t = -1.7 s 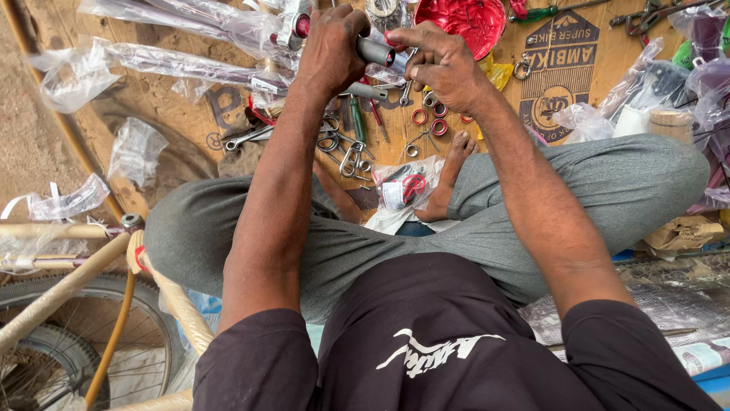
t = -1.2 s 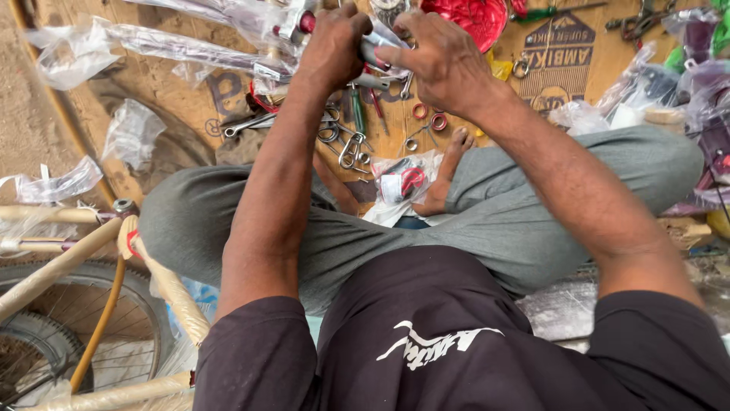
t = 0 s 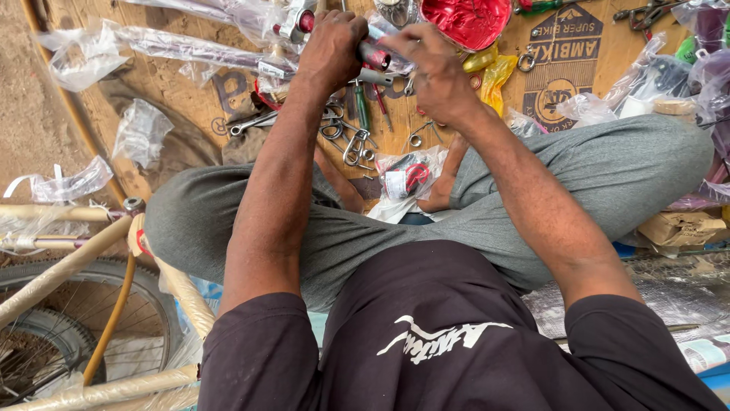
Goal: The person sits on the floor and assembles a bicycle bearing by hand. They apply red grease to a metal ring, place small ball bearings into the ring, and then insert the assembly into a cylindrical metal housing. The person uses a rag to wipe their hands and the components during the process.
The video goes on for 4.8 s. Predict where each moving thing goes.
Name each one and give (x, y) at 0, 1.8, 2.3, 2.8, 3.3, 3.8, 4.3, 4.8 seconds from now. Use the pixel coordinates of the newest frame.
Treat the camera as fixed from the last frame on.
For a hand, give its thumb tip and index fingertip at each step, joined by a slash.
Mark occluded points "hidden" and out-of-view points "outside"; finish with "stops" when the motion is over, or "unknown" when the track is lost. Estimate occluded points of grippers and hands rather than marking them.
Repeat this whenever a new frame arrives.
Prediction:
maroon bicycle fork in plastic wrap: (294, 22) outside hidden hidden hidden hidden hidden hidden
maroon bicycle fork in plastic wrap: (276, 75) (276, 75) (276, 75) (276, 75) (278, 19) (264, 16) (230, 8) (257, 18)
left hand: (358, 45)/(360, 37) outside unknown
right hand: (421, 65)/(388, 44) (471, 49)/(455, 14) (477, 76)/outside (497, 44)/outside (469, 55)/outside (415, 36)/outside (425, 20)/outside outside

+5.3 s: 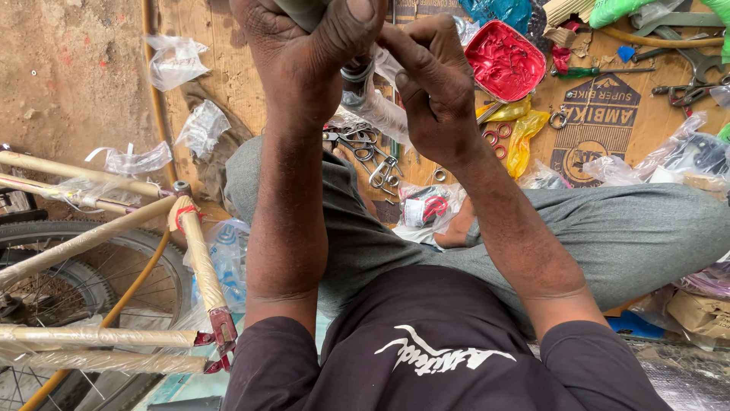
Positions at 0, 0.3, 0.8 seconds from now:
maroon bicycle fork in plastic wrap: (356, 87) (353, 95) (348, 103)
left hand: (359, 4)/(355, 14) (364, 6)/(363, 18) (366, 10)/(365, 27)
right hand: (398, 70)/(379, 33) (396, 71)/(373, 39) (417, 69)/(382, 55)

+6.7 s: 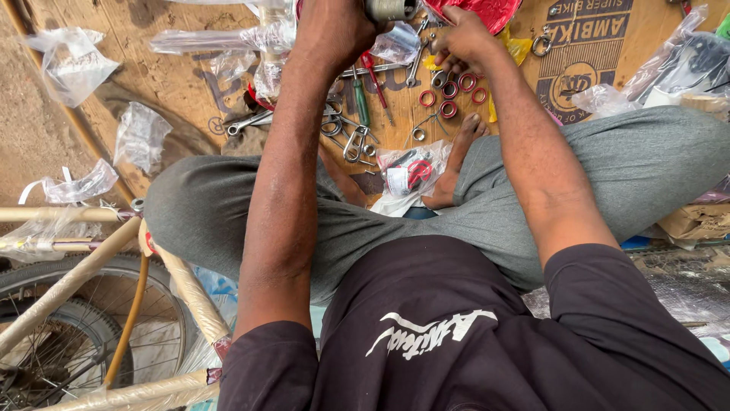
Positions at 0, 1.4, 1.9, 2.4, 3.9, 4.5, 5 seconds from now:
maroon bicycle fork in plastic wrap: (285, 17) (298, 23) (300, 11) (299, 18) (293, 26) stops
left hand: (392, 23)/outside (378, 22)/(389, 4) (386, 22)/(392, 3) (385, 25)/(386, 15) (371, 38)/(372, 27) (368, 41)/(368, 28) (365, 42)/(367, 26)
right hand: (438, 47)/(443, 8) (400, 70)/(382, 20) (485, 19)/outside (430, 45)/outside (450, 59)/(424, 53) (420, 44)/(379, 32) (430, 57)/(398, 38)

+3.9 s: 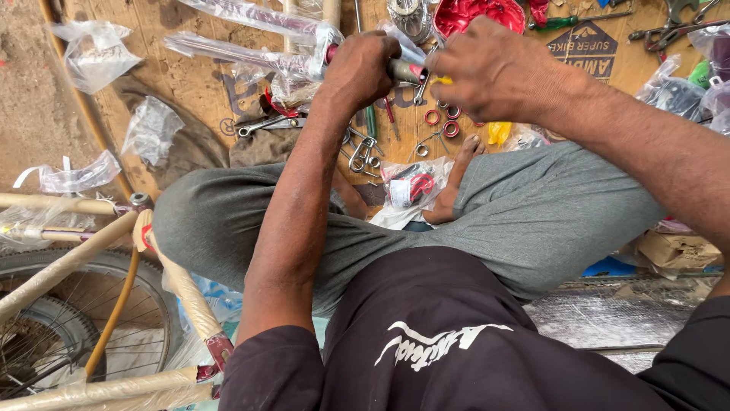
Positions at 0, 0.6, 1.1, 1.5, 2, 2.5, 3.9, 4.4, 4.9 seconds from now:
maroon bicycle fork in plastic wrap: (321, 50) (320, 57) (318, 53) (312, 52) (278, 37) (285, 31) (279, 45) (277, 45) (282, 49)
left hand: (393, 68)/(395, 59) (390, 71)/(391, 59) (387, 71)/(391, 57) (381, 79)/(379, 65) (372, 30)/(352, 34) (381, 31)/(359, 32) (368, 45)/(354, 44) (362, 47)/(352, 37) (351, 59)/(354, 45)
right hand: (467, 95)/(445, 88) (441, 79)/(404, 65) (448, 91)/(420, 72) (448, 81)/(420, 42) (441, 71)/(422, 24) (456, 75)/(466, 21) (419, 73)/(391, 56) (403, 69)/(371, 57) (433, 60)/(407, 64)

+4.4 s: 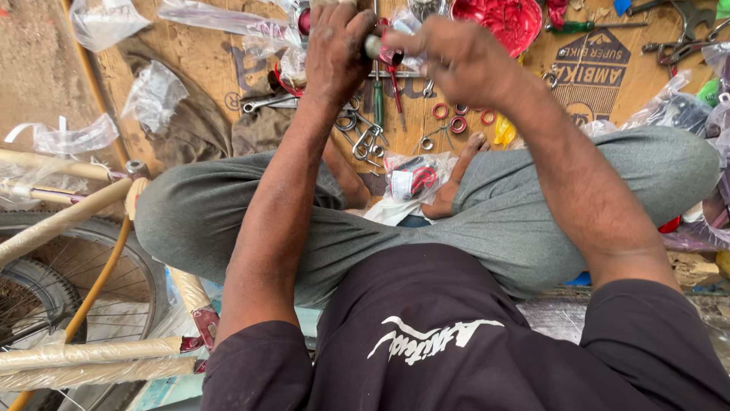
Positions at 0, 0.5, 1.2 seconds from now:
left hand: (381, 32)/(372, 20) (368, 43)/(373, 30) (377, 16)/(362, 16)
right hand: (421, 58)/(391, 42) (453, 52)/(427, 53) (412, 94)/(399, 59)

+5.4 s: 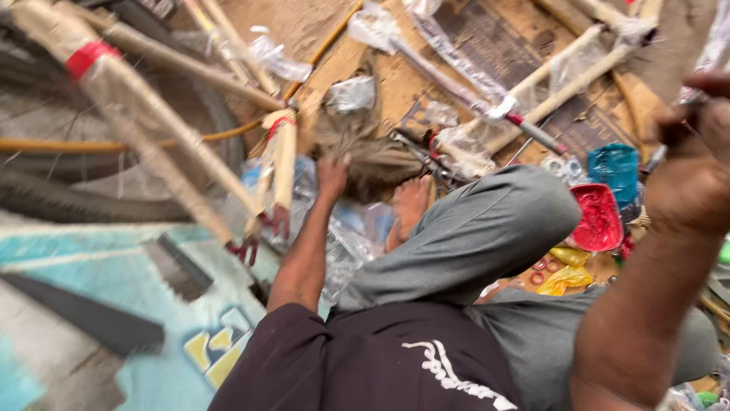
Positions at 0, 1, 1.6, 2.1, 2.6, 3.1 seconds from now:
dirty olive-brown rag: (365, 158) (403, 132) (520, 60) (651, 64) (645, 69) (635, 77)
left hand: (352, 155)/(344, 156) (386, 133)/(380, 116) (497, 88)/(507, 74) (676, 81)/(645, 84) (648, 19)/(668, 27) (679, 120)/(663, 109)
right hand: (719, 95)/(690, 81) (367, 117)/(360, 95) (498, 157)/(477, 111) (566, 139)/(586, 117) (623, 157)/(636, 135) (620, 139)/(668, 91)

